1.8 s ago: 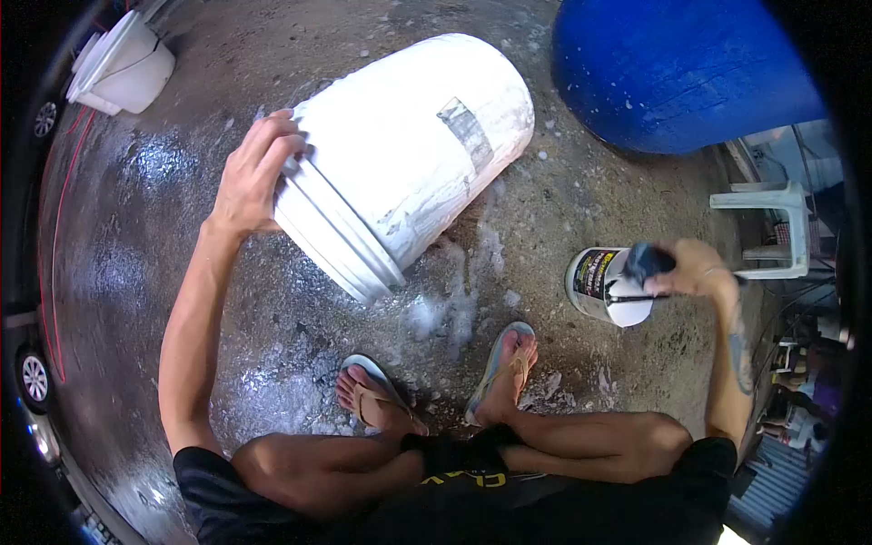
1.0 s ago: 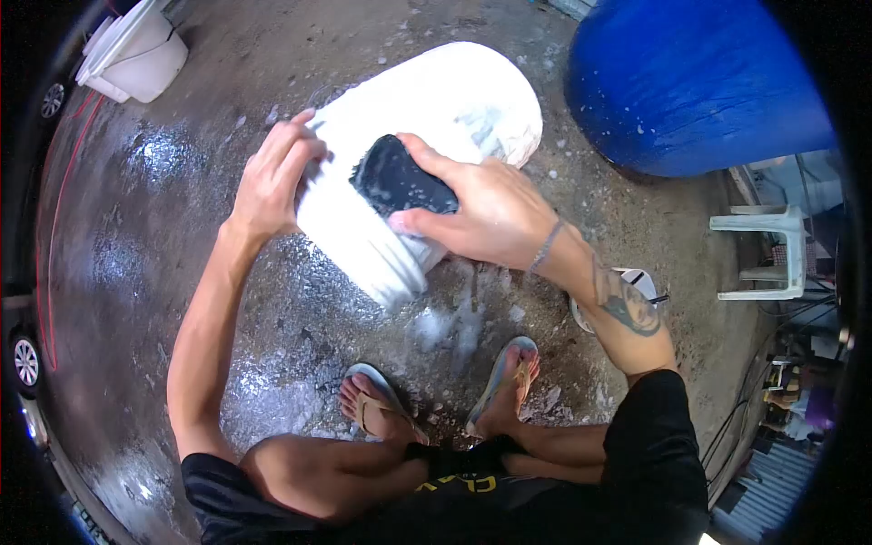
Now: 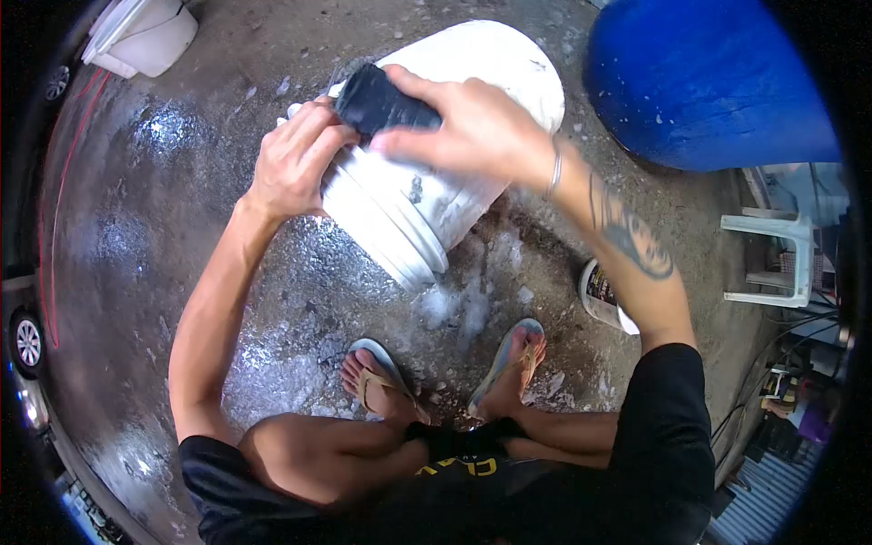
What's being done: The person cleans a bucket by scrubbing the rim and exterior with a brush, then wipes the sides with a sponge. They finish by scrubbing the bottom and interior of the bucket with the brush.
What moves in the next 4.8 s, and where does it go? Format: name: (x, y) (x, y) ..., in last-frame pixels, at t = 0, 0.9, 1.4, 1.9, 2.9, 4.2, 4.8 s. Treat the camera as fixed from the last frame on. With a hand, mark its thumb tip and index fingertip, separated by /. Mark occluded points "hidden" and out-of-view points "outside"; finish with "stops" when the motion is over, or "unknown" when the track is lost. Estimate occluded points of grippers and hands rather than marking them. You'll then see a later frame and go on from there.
large white plastic bucket: (425, 150) (441, 126) (438, 126) (441, 134) (438, 129) (448, 122) (462, 138)
black scrub brush with handle: (395, 109) (558, 117) (526, 71) (488, 72) (586, 143) (594, 238) (559, 210)
left hand: (354, 163)/(349, 131) (365, 147)/(343, 100) (365, 145)/(348, 113) (400, 192)/(393, 153) (356, 150)/(345, 102) (341, 165)/(346, 76) (476, 97)/(434, 34)
right hand: (389, 149)/(400, 74) (542, 130)/(570, 92) (512, 87)/(547, 59) (486, 97)/(503, 51) (579, 156)/(596, 122) (598, 195)/(608, 181) (554, 204)/(554, 198)

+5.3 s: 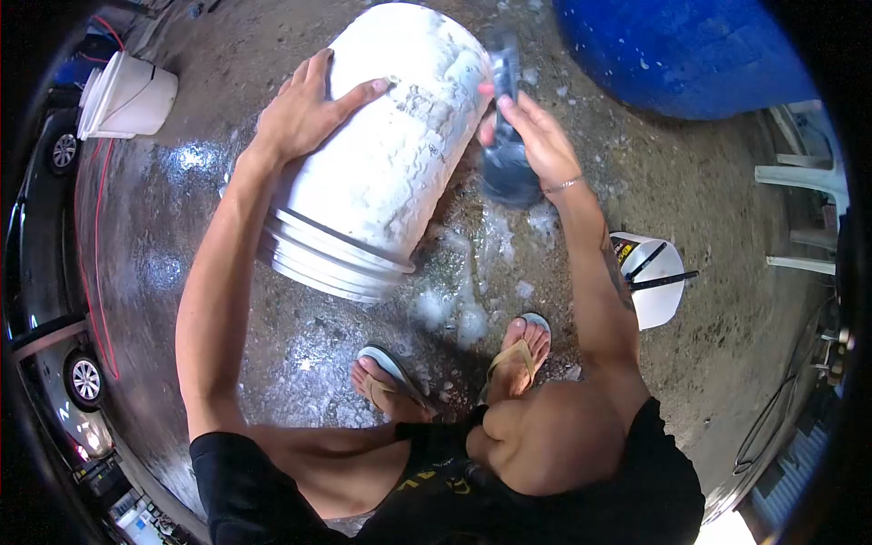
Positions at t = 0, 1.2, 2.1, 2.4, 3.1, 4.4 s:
black scrub brush with handle: (508, 139) (431, 72) (395, 92) (398, 85) (398, 60) (414, 88)
left hand: (375, 92)/(319, 54) (348, 72)/(335, 43) (344, 73)/(333, 43) (339, 68)/(338, 41) (332, 61)/(338, 49) (347, 73)/(325, 45)
right hand: (511, 89)/(483, 83) (441, 110)/(425, 74) (425, 112)/(399, 78) (433, 106)/(404, 77) (420, 91)/(395, 60) (435, 112)/(422, 77)

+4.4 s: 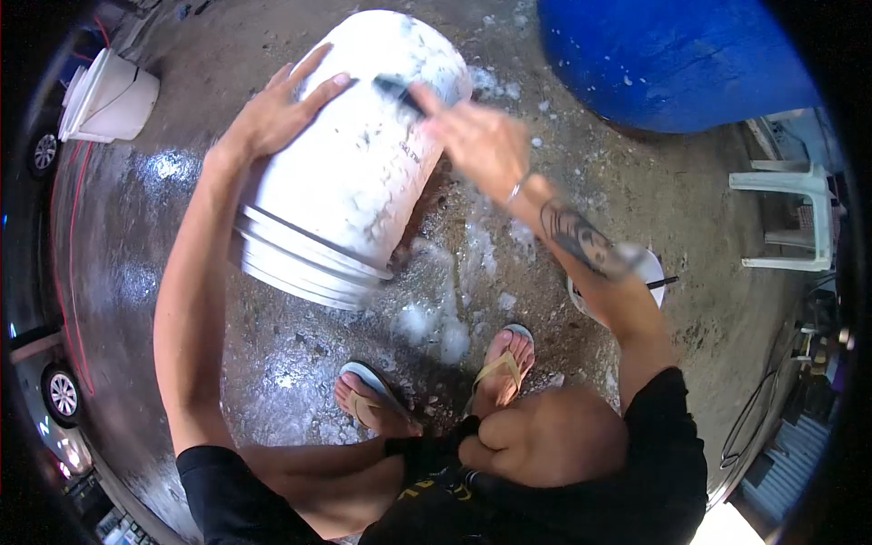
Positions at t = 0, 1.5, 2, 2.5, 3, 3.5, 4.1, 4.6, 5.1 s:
large white plastic bucket: (352, 163) (330, 158) (323, 158) (326, 158) (329, 160) (333, 160) stops
black scrub brush with handle: (407, 99) (413, 103) (391, 141) (388, 105) (412, 76) (398, 90) (402, 74) (404, 78) (383, 113)
left hand: (342, 80)/(318, 51) (310, 82)/(297, 52) (309, 79)/(295, 48) (308, 81)/(295, 47) (317, 86)/(303, 47) (318, 87)/(303, 51) unknown
right hand: (427, 124)/(416, 89) (429, 128)/(421, 93) (408, 161)/(396, 127) (411, 126)/(396, 90) (427, 96)/(413, 55) (415, 115)/(402, 75) (412, 102)/(392, 60) (420, 98)/(403, 57) (407, 118)/(387, 76)

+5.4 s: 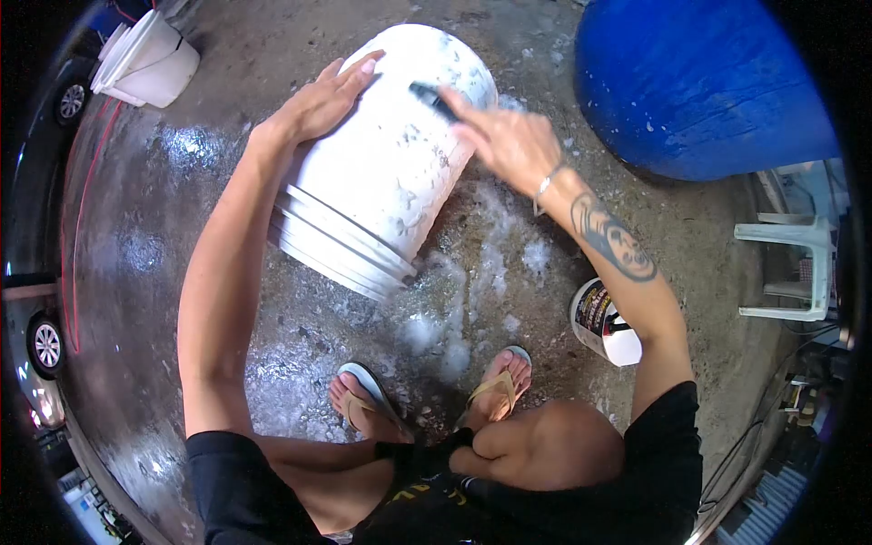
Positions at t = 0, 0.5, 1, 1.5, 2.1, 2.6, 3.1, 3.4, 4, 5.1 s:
large white plastic bucket: (379, 163) (381, 167) (380, 165) (367, 160) hidden hidden (376, 158) (384, 156) (359, 145) (342, 172)
black scrub brush with handle: (441, 106) (449, 85) (420, 96) (441, 135) (465, 120) (443, 148) (514, 146) (574, 221) (586, 255) (638, 330)
right hand: (452, 138)/(436, 99) (455, 108)/(441, 77) (442, 122)/(429, 94) (457, 149)/(453, 107) (472, 145)/(474, 104) (462, 162)/(458, 121) (506, 147)/(513, 111) (583, 218)/(590, 202) (587, 287)/(598, 252) (628, 349)/(630, 300)

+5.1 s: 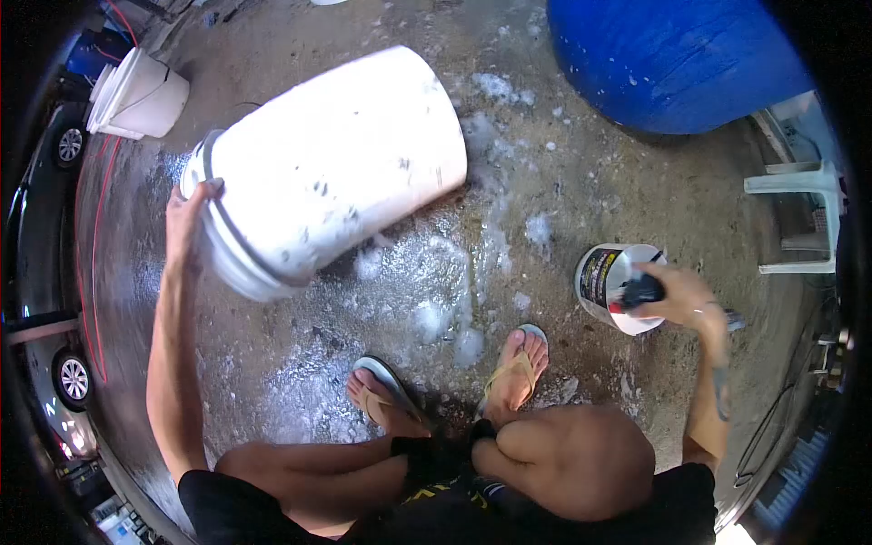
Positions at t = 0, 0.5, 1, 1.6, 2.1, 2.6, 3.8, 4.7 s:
black scrub brush with handle: (650, 293) (446, 197) (491, 157) (321, 79) (258, 188) (273, 211) (338, 262) (293, 228)
left hand: (216, 185)/(206, 182) (216, 147)/(217, 163) (216, 146)/(218, 159) (237, 130)/(212, 121) (219, 170)/(207, 177) (225, 141)/(223, 165) (217, 145)/(217, 165) (332, 265)/(278, 268)
right hand: (641, 315)/(638, 262) (449, 224)/(413, 173) (487, 189)/(466, 123) (319, 97)/(312, 29) (267, 204)/(241, 160) (283, 216)/(264, 172) (338, 280)/(320, 233) (295, 222)/(273, 193)

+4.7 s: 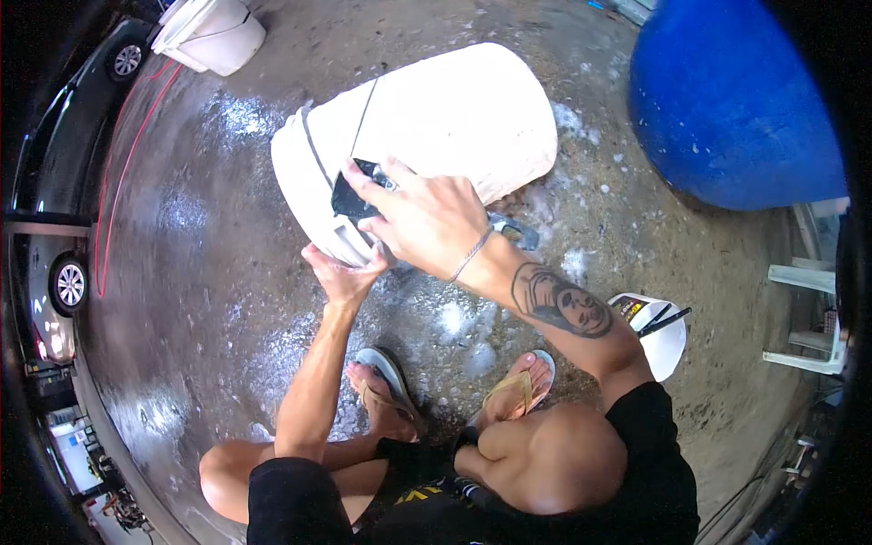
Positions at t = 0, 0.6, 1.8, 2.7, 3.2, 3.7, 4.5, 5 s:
large white plastic bucket: (413, 143) (407, 151) (416, 149) (392, 151) (405, 158) (402, 141) (394, 117) (386, 113)
black scrub brush with handle: (371, 195) (433, 159) (375, 177) (476, 75) (452, 65) (393, 139) (545, 81) (544, 66)
left hand: (377, 244)/(324, 232) (361, 174)/(291, 170) (358, 221)/(345, 227) (393, 227)/(376, 225) (414, 247)/(402, 249) (399, 230)/(395, 230) (333, 140)/(344, 146) (326, 127)/(337, 132)
right hand: (374, 190)/(361, 156) (427, 182)/(420, 126) (384, 199)/(354, 160) (468, 95)/(475, 51) (438, 82)/(444, 41) (399, 169)/(382, 115) (526, 83)/(551, 57) (529, 67)/(555, 44)

